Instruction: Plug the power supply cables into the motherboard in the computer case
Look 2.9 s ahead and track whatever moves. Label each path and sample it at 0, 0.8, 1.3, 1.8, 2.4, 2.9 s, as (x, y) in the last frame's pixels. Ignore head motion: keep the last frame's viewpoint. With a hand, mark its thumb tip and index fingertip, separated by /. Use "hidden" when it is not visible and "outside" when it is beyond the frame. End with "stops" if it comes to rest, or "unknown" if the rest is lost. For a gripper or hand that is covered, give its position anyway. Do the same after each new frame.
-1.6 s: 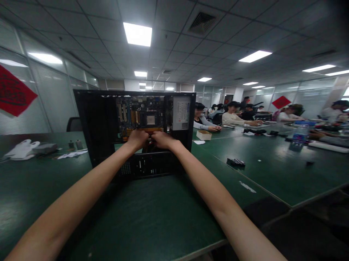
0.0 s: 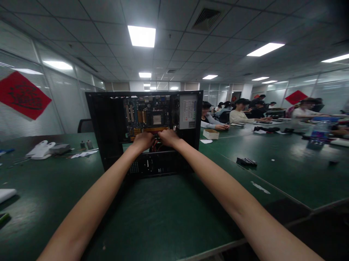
left hand: (154, 139)/(152, 141) (153, 140)/(153, 142) (153, 140)/(153, 141) (153, 140)/(153, 141) (151, 138)/(153, 139) (151, 147)/(147, 157)
right hand: (161, 139)/(160, 137) (165, 138)/(163, 139) (165, 139)/(164, 138) (165, 139)/(163, 138) (161, 138)/(165, 140) (182, 153)/(182, 151)

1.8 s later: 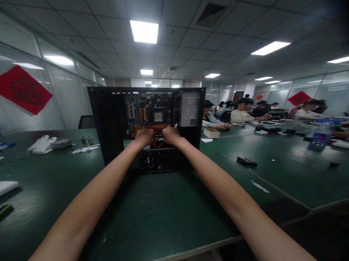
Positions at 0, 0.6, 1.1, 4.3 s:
black computer case: (149, 130) (149, 130) (150, 130) (133, 132)
left hand: (154, 136)/(154, 138) (152, 135)/(154, 136) (152, 144)/(148, 154) unknown
right hand: (166, 137)/(164, 135) (162, 135)/(166, 137) (182, 150)/(183, 149) (106, 192)/(105, 189)

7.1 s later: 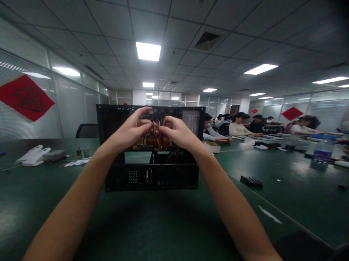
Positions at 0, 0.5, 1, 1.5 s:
multicolored power cable bundle: (158, 133) (171, 144) (173, 149) (163, 151)
left hand: (155, 126)/(156, 111) (166, 140)/(170, 119) (167, 145)/(171, 125) (163, 143)/(168, 122)
right hand: (156, 128)/(154, 126) (166, 127)/(168, 136) (166, 134)/(172, 142) (164, 134)/(165, 132)

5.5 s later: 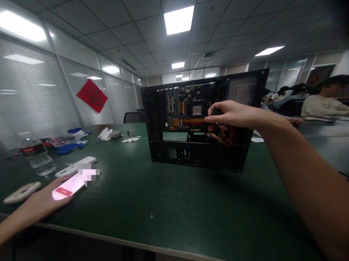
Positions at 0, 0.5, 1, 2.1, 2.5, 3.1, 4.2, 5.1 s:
multicolored power cable bundle: (221, 130) (220, 130) (216, 130) (192, 134) (179, 135) (179, 132) (189, 131) (182, 137)
right hand: (202, 121)/(207, 120) (203, 117)/(204, 118) (199, 122)/(198, 116) (189, 119)/(188, 121) (179, 118)/(176, 122) (185, 121)/(177, 120) (202, 127)/(198, 124) (190, 137)/(189, 135)

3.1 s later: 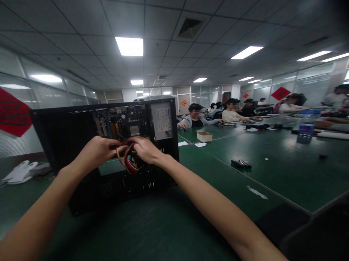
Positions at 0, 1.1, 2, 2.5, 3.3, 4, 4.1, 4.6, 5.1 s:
multicolored power cable bundle: (128, 157) (142, 152) (137, 159) (139, 159) stops
left hand: (126, 148)/(125, 146) (134, 145)/(137, 142) (132, 155)/(137, 155) (133, 155)/(138, 156) (133, 154)/(136, 156) (133, 155)/(136, 156) (133, 156)/(136, 156) (133, 156)/(135, 156) (133, 155)/(134, 154)
right hand: (133, 144)/(125, 144) (154, 146)/(151, 143) (145, 158)/(144, 155) (147, 159)/(145, 158) (148, 157)/(147, 156) (149, 158)/(147, 157) stops

